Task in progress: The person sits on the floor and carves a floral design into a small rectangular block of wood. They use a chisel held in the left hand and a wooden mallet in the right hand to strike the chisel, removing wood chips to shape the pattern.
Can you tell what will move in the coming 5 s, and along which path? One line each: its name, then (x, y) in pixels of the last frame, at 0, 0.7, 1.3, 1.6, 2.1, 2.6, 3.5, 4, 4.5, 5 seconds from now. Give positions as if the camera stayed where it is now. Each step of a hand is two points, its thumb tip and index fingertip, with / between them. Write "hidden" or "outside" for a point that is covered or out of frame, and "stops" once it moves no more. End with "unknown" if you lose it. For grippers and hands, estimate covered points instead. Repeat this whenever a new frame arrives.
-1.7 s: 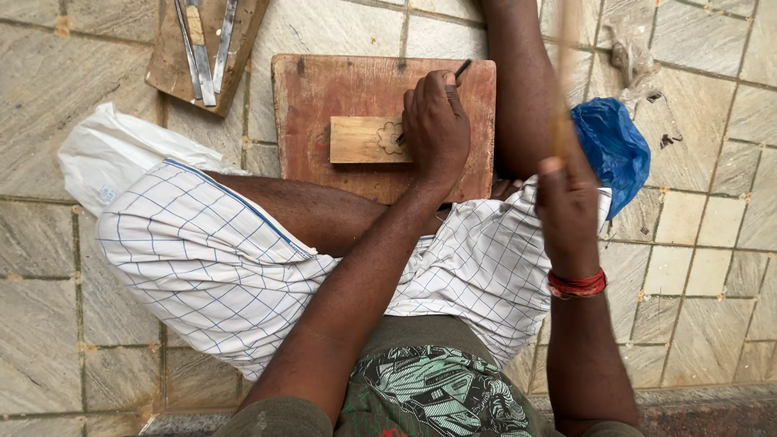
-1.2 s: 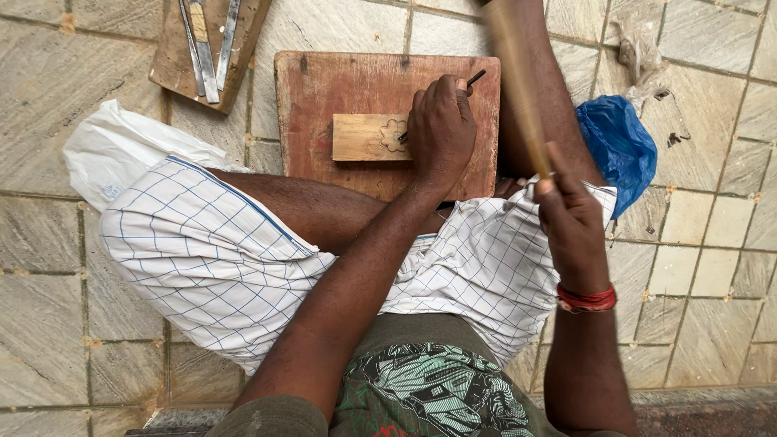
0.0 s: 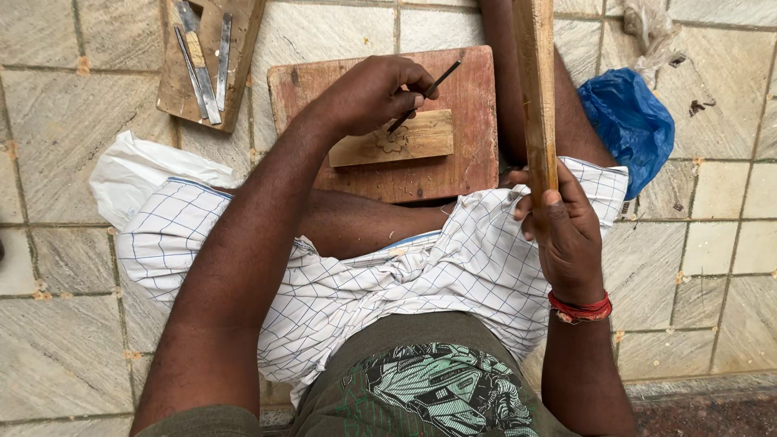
thin dark metal chisel: (425, 97) (430, 105) (430, 102) (427, 98) (420, 92) (407, 87) (396, 85) (391, 85) (384, 85) (374, 88)
long flat wooden mallet: (538, 103) (565, 103) (488, 97) (501, 93) (551, 62) (463, 61) (519, 6) (446, 20) (457, 25) outside
left hand: (425, 101)/(431, 94) (431, 110)/(440, 106) (426, 103)/(434, 100) (423, 101)/(431, 99) (420, 95)/(420, 94) (409, 89)/(406, 87) (395, 90)/(392, 86) (388, 91)/(387, 83) (381, 91)/(377, 85) (373, 93)/(366, 92)
right hand: (554, 190)/(541, 153) (552, 181)/(544, 147) (515, 173)/(518, 138) (521, 164)/(523, 135) (534, 142)/(539, 116) (514, 124)/(518, 71) (509, 68)/(520, 33) (495, 67)/(489, 32) (476, 63)/(473, 19) (456, 57)/(448, 11)

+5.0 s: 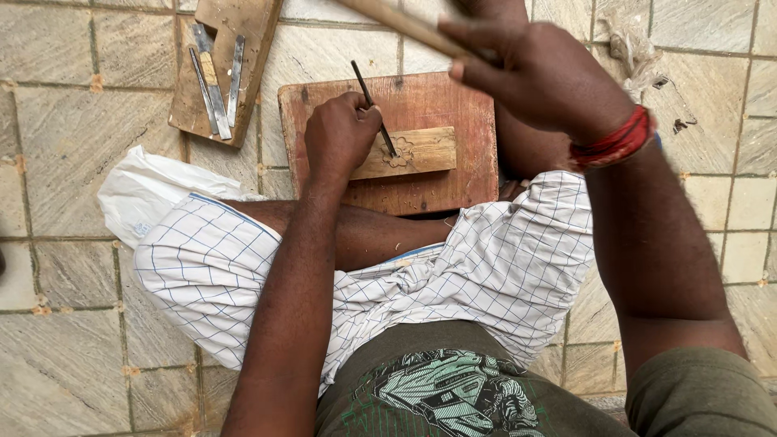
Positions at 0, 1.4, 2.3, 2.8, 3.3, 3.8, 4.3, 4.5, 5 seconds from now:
thin dark metal chisel: (374, 108) (397, 109) (430, 118) (433, 122) (435, 128) (438, 133) (442, 145) (440, 151) (434, 164)
long flat wooden mallet: (413, 27) (522, 112) (480, 118) (526, 110) (485, 113) (553, 93) (512, 120) (497, 130) (509, 141)
left hand: (373, 113)/(366, 111) (400, 114)/(399, 106) (443, 99)/(447, 103) (447, 104)/(447, 116) (453, 109)/(451, 119) (456, 117)/(452, 128) (459, 134)/(456, 149) (459, 142)/(454, 162) (463, 157)/(448, 178)
right hand: (454, 78)/(445, 37) (552, 197)/(525, 182) (500, 199)/(510, 161) (519, 185)/(526, 154) (515, 185)/(526, 153) (516, 190)/(529, 157) (493, 207)/(511, 174) (486, 215)/(504, 185) (482, 224)/(497, 194)

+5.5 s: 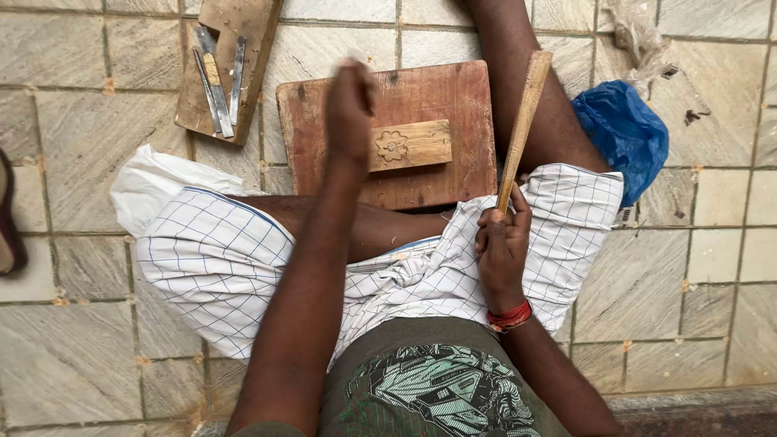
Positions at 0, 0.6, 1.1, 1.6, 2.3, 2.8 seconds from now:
thin dark metal chisel: (362, 87) (343, 117) (349, 135) (338, 116) (346, 114) (347, 108)
long flat wooden mallet: (522, 131) (505, 128) (492, 132) (488, 143) (487, 154) (489, 126)
left hand: (352, 74)/(376, 91) (366, 130)/(363, 123) (365, 127)/(360, 130) (354, 118)/(340, 107) (357, 119)/(344, 106) (358, 116)/(348, 105)
right hand: (497, 214)/(509, 185) (490, 210)/(499, 181) (485, 205)/(491, 180) (473, 210)/(484, 184) (483, 201)/(476, 182) (485, 201)/(493, 170)

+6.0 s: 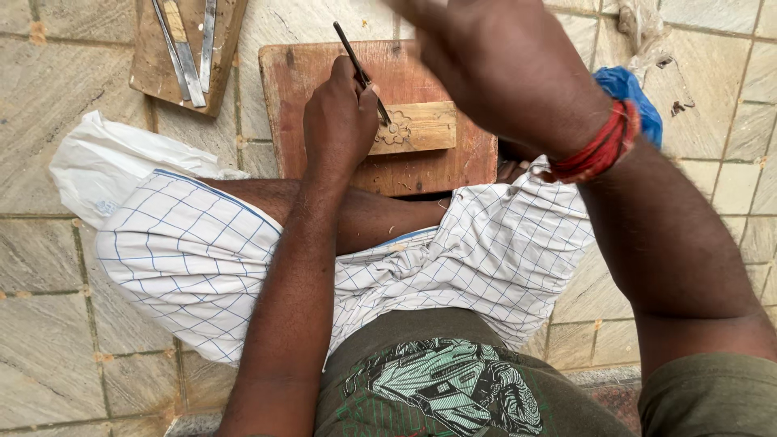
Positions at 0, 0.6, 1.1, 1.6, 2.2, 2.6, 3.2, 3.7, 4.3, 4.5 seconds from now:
thin dark metal chisel: (362, 74) (367, 80) (372, 61) (387, 55) (396, 57) (393, 58) (393, 58) (396, 61) stops
long flat wooden mallet: hidden (377, 36) (528, 76) (541, 82) (506, 66) (496, 31) (486, 21) (496, 11) (440, 23) (533, 8)
left hand: (372, 88)/(360, 80) (371, 92)/(359, 79) (388, 91)/(386, 78) (390, 75)/(393, 60) (398, 75)/(396, 65) (397, 76)/(394, 67) (397, 77)/(391, 66) (394, 83)/(389, 73) stops

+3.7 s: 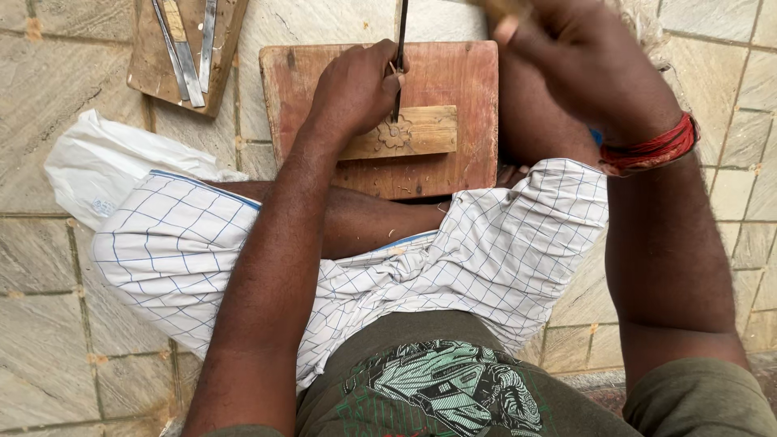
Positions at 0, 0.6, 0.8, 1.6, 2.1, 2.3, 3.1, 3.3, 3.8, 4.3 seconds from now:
thin dark metal chisel: (399, 59) (401, 63) (400, 63) (404, 69) (409, 70) (407, 78) (430, 68) stops
long flat wooden mallet: (500, 10) (444, 21) (536, 7) (447, 29) (460, 47) (456, 54) (560, 92) (545, 91) (566, 82) (498, 62)
left hand: (397, 81)/(392, 71) (395, 84)/(397, 69) (397, 85)/(394, 71) (395, 88)/(399, 73) (401, 94)/(401, 81) (408, 103)/(403, 92) (419, 83)/(428, 73) stops
right hand: (499, 30)/(495, 19) (496, 50)/(493, 13) (501, 30)/outside (501, 73)/(502, 13) (495, 109)/(506, 46) (508, 139)/(515, 85) (556, 172)/(552, 138) (544, 167)/(544, 128) (542, 138)/(562, 86) (542, 120)/(551, 78)

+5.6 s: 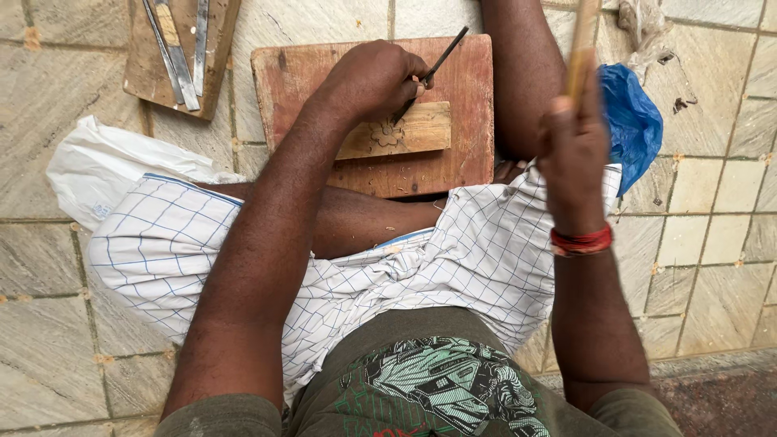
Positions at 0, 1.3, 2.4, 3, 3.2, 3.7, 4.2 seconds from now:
thin dark metal chisel: (430, 74) (429, 79) (334, 128) (330, 126) (329, 125) (333, 121) (327, 126)
long flat wooden mallet: (582, 51) (571, 67) (519, 86) (557, 94) (551, 93) (314, 89) (250, 108)
left hand: (415, 89)/(424, 81) (416, 96)/(422, 88) (349, 121)/(344, 117) (348, 118)/(345, 110) (348, 118)/(346, 112) (352, 119)/(347, 115) (344, 116)/(338, 115)
right hand: (549, 111)/(568, 62) (542, 133)/(564, 79) (522, 180)/(533, 133) (537, 176)/(542, 135) (536, 174)/(532, 127) (410, 184)/(404, 100) (358, 114)/(305, 80)

